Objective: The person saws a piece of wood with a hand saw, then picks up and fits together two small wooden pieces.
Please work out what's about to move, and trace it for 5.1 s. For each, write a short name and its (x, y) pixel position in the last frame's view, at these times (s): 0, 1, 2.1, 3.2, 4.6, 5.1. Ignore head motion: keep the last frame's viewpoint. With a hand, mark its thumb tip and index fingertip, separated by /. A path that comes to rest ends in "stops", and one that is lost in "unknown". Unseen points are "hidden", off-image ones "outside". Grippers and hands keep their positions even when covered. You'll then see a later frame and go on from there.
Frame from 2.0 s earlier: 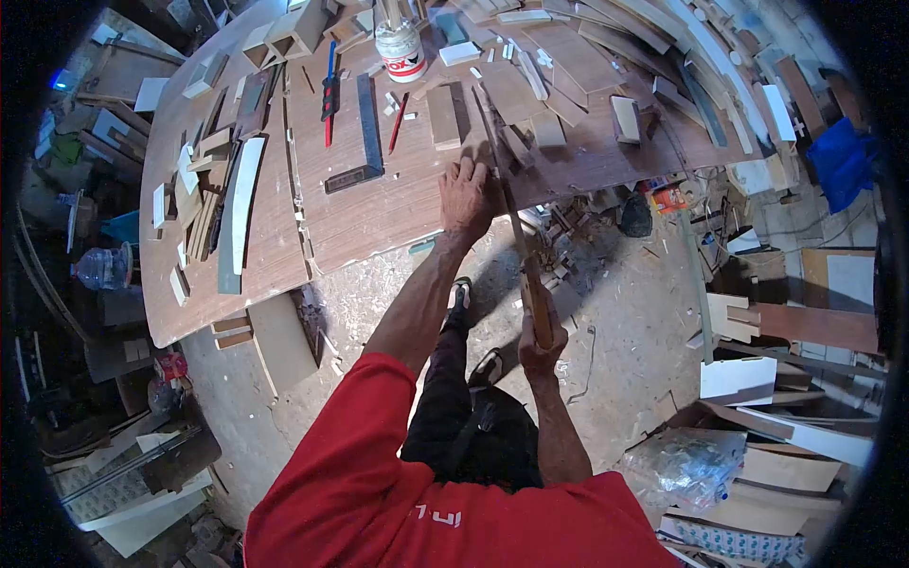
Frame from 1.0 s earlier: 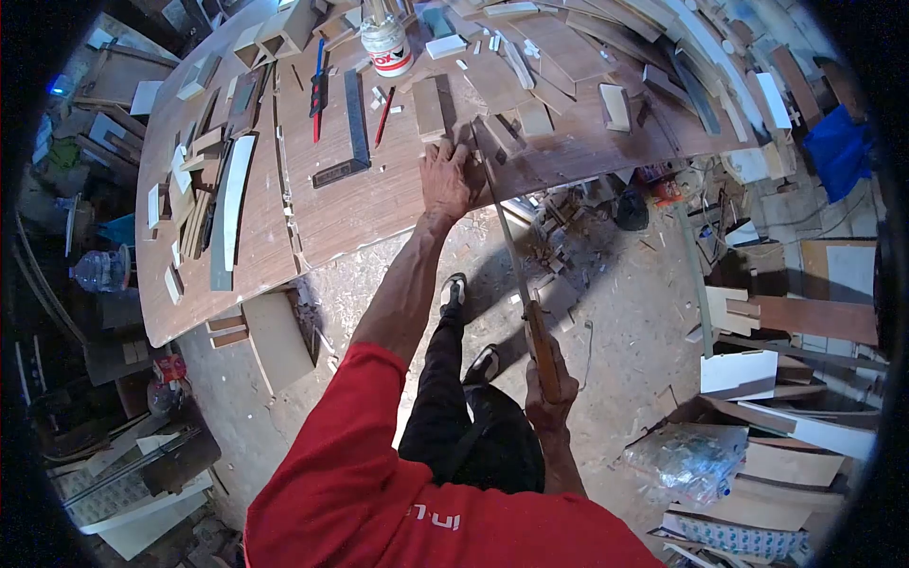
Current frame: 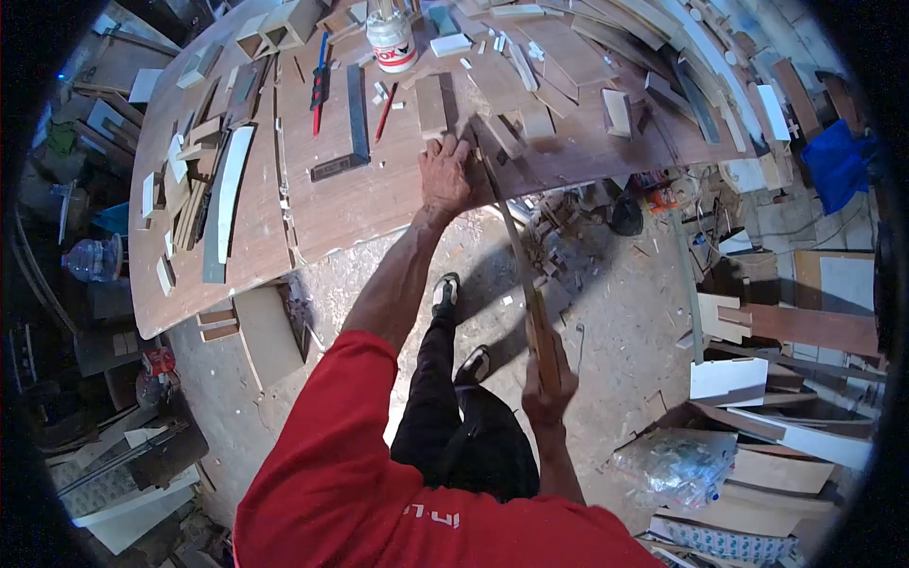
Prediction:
hand saw with wooden handle: (520, 258) (506, 251) (511, 254) (500, 222) (498, 206) (503, 244)
right hand: (534, 355)/(548, 328) (524, 346)/(536, 321) (528, 350)/(540, 324) (520, 318)/(526, 296) (520, 327)/(523, 302) (517, 330)/(527, 304)

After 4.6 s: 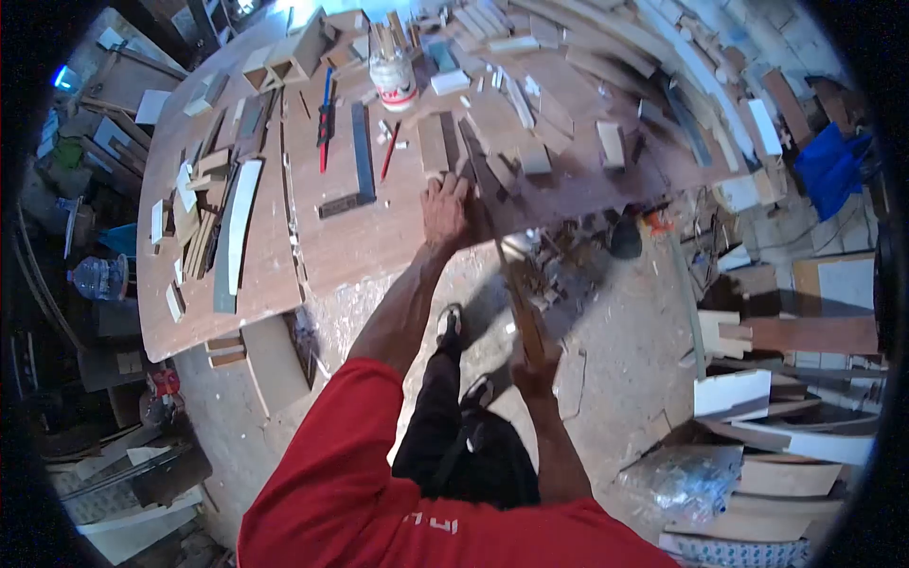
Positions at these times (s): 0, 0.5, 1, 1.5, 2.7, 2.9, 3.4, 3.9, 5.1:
hand saw with wooden handle: (498, 244) (503, 281) (496, 244) (495, 247) (513, 302) (513, 300) (502, 247) (506, 282) (497, 242)
left hand: (464, 209)/(465, 196) (464, 198)/(464, 187) (464, 197)/(466, 185) (469, 206)/(466, 195) (470, 198)/(468, 174) (465, 204)/(463, 170) (462, 200)/(462, 185) (457, 192)/(458, 173) (461, 189)/(461, 179)
right hand: (521, 358)/(523, 334) (517, 361)/(527, 336) (516, 339)/(520, 313) (518, 349)/(526, 326) (527, 391)/(537, 367) (524, 381)/(536, 358) (525, 351)/(528, 330) (530, 366)/(536, 346) (528, 352)/(528, 323)

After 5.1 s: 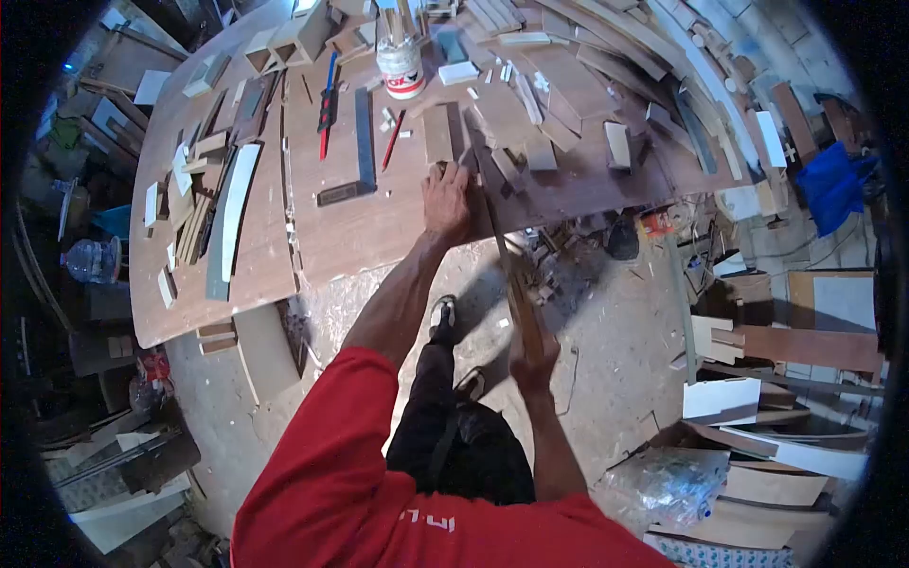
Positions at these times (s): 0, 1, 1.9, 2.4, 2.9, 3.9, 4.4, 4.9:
hand saw with wooden handle: (500, 239) (511, 277) (514, 293) (511, 308) (561, 301) (511, 260) stops
small wooden strip: hidden (467, 179) (469, 184) (466, 184) (467, 193) (465, 206) stops
left hand: (465, 183)/(466, 173) (459, 188)/(462, 164) (464, 196)/(467, 172) (466, 194)/(464, 173) (476, 203)/(471, 192) (481, 217)/(470, 197) stops
right hand: (526, 351)/(527, 322) (527, 366)/(538, 343) (531, 395)/(533, 383) (535, 418)/(544, 394) (560, 426)/(574, 406) (530, 359)/(541, 334) (526, 347)/(538, 322) (522, 347)/(536, 317)

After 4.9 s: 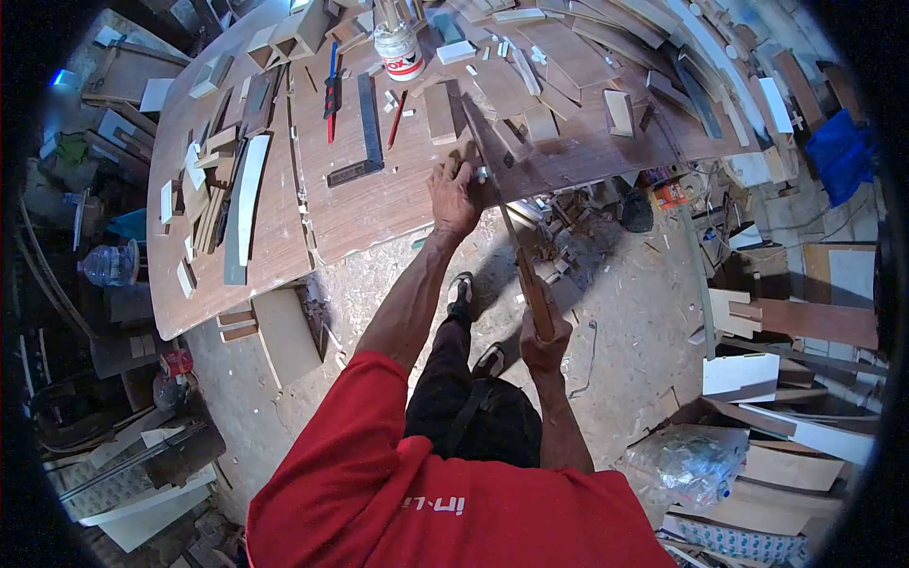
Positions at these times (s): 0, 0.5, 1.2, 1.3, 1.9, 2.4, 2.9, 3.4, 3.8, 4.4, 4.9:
hand saw with wooden handle: (508, 224) (513, 257) (536, 256) (538, 256) (515, 237) (511, 238) (518, 284) (527, 279) (543, 259) (548, 217) (535, 157)
small wooden strip: (470, 173) (471, 178) (475, 174) (473, 178) (473, 176) (472, 180) (473, 176) (474, 170) (472, 172) (466, 168) (458, 145)
left hand: (482, 186)/(474, 168) (482, 185)/(476, 175) (484, 182)/(479, 171) (481, 185)/(479, 170) (486, 187)/(483, 159) (485, 183)/(478, 171) (483, 180)/(479, 155) (484, 175)/(477, 147) (483, 184)/(474, 161) (475, 179)/(458, 166) (465, 151)/(460, 131)
right hand: (530, 310)/(543, 280) (533, 348)/(545, 323) (545, 361)/(557, 344) (545, 356)/(559, 336) (527, 331)/(545, 304) (529, 332)/(544, 305) (534, 367)/(547, 343) (540, 368)/(539, 363) (553, 360)/(560, 341) (554, 321)/(559, 309) (545, 263)/(547, 276)

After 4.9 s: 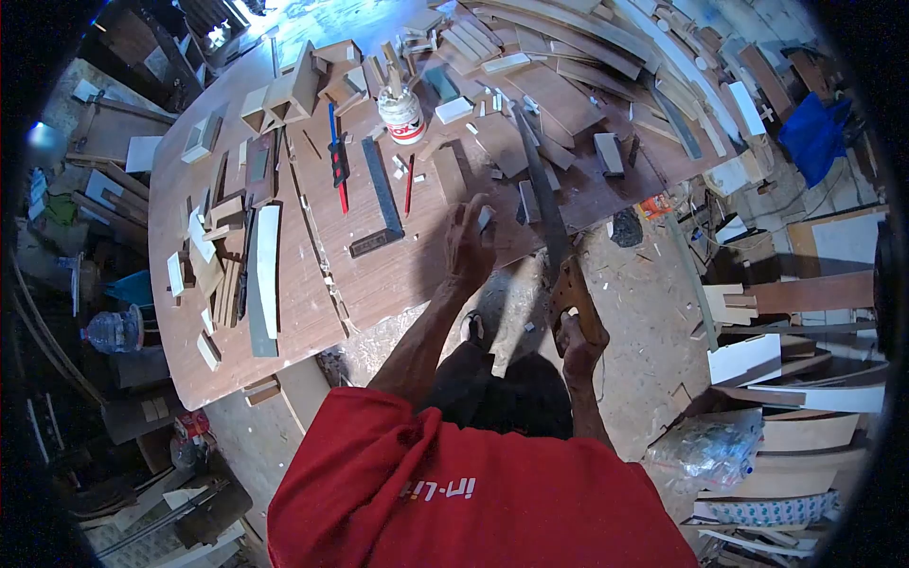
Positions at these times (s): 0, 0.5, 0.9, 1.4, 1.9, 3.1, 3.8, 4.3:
hand saw with wooden handle: (552, 224) (558, 173) (549, 149) (542, 150) (547, 143) stops
small wooden strip: (483, 219) (479, 208) (486, 207) (491, 189) (483, 186) (484, 211) (497, 202) (497, 201)
small wooden strip: (528, 202) (528, 202) (528, 202) (528, 202) hidden (527, 197) (509, 202) (508, 203)
left hand: (489, 223)/(483, 206) (490, 204)/(484, 203) (467, 182)/(479, 184) (461, 179)/(473, 182) (467, 192)/(461, 191) (490, 218)/(487, 213) (502, 202)/(502, 195) (505, 204)/(503, 196)
right hand: (568, 314)/(572, 325) (579, 239)/(584, 255) (589, 193)/(590, 203) (594, 186)/(619, 184) (504, 186)/(505, 166) (527, 208)/(535, 194) (515, 219)/(521, 202) (515, 221)/(518, 203)

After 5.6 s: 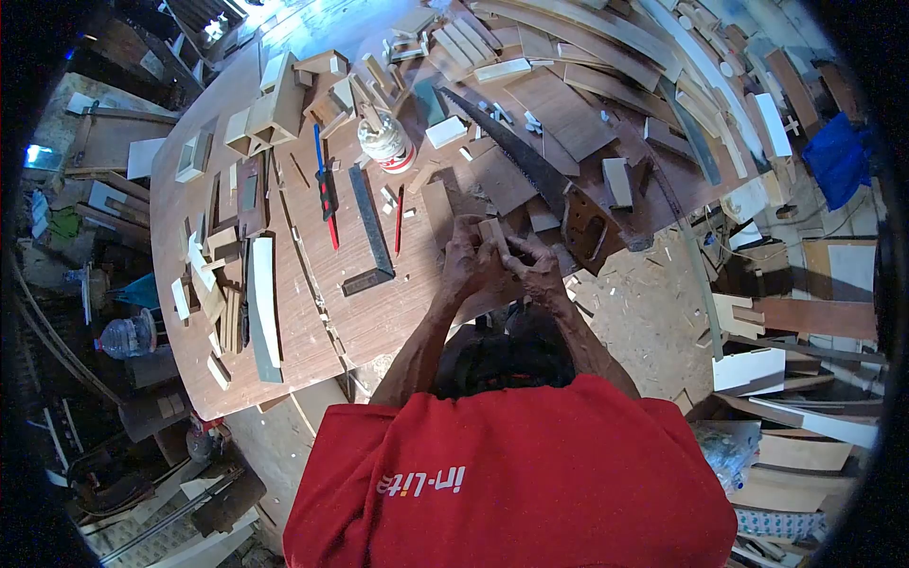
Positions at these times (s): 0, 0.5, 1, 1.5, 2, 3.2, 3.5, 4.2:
hand saw with wooden handle: (547, 180) (547, 180) (547, 180) (548, 176) (549, 155) (567, 145) (584, 141) (562, 139)
small wooden strip: (500, 239) (501, 242) (586, 203) (582, 176) (576, 167) (636, 129) (634, 139) (626, 141)
left hand: (490, 241)/(481, 219) (491, 244)/(486, 225) (503, 245)/(490, 228) (564, 223)/(554, 208) (552, 191)/(533, 175) (563, 178)/(544, 157) (574, 165)/(552, 142) (546, 180)/(532, 165)
right hand: (504, 258)/(506, 240) (504, 258)/(511, 240) (585, 204)/(598, 200) (580, 179)/(591, 177) (580, 166)/(585, 167) (641, 130)/(633, 131) (641, 138)/(633, 138) (627, 139)/(621, 141)

